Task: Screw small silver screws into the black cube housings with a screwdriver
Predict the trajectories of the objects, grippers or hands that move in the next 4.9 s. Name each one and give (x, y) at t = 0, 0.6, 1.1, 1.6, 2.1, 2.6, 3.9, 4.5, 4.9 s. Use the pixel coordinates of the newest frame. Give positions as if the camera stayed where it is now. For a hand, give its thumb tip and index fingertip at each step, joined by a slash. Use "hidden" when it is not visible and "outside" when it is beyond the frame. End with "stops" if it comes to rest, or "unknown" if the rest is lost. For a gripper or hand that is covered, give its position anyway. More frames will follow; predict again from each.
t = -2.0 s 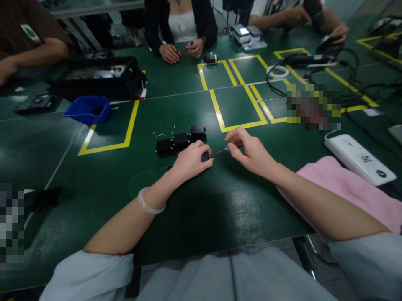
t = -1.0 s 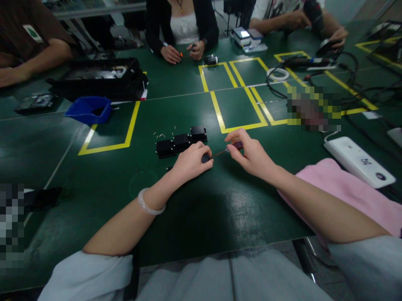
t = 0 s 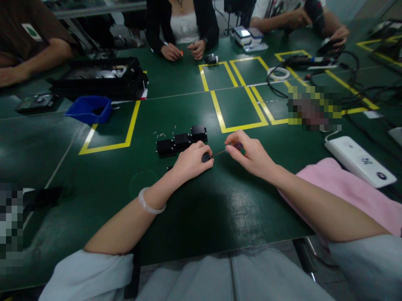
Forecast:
left hand: (212, 160)/(211, 157) (212, 160)/(211, 157) (212, 160)/(211, 157) (212, 160)/(211, 158) (213, 160)/(211, 157) (212, 160)/(211, 157) (207, 153)/(211, 158) stops

